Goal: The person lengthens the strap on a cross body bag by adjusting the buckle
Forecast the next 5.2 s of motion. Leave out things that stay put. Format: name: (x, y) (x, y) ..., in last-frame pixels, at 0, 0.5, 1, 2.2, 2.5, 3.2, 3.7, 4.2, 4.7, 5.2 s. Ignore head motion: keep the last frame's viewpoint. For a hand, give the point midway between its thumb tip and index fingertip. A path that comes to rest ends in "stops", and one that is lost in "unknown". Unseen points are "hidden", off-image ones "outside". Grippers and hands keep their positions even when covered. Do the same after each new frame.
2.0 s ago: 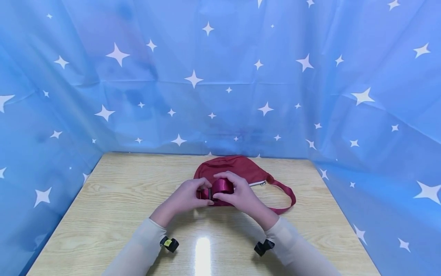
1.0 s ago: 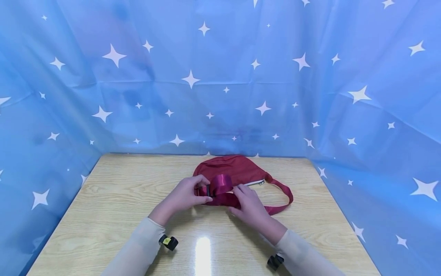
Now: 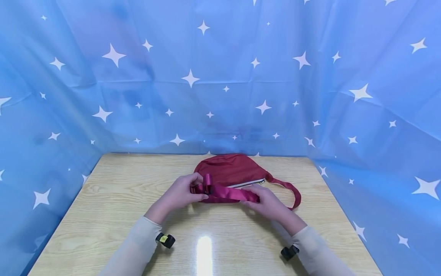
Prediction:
right hand: (247, 197) (236, 197) (230, 195) (222, 195) (225, 195) (243, 194) (234, 193) (214, 188) stops

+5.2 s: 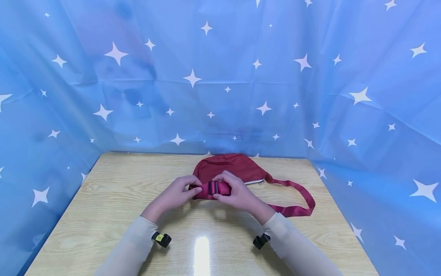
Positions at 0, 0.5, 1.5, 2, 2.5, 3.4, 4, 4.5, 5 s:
right hand: (218, 189) (213, 190) (215, 192) (215, 192) (216, 191) (216, 191) (219, 183) (225, 189) (226, 201)

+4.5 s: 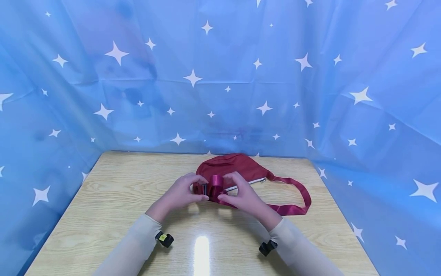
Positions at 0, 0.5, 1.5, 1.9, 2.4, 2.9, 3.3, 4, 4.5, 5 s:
right hand: (225, 189) (226, 201) (244, 196) (242, 197) (221, 196) (232, 195) (244, 193) (223, 192) (213, 191) (215, 187)

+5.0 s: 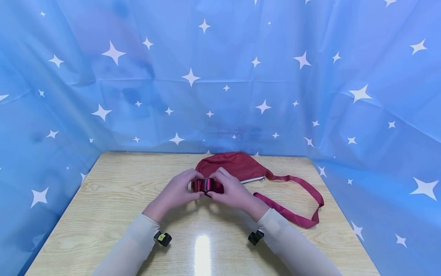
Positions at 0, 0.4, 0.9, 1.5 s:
left hand: (208, 187) (199, 184) (189, 181) (186, 185)
right hand: (214, 187) (221, 187) (228, 188) (228, 192)

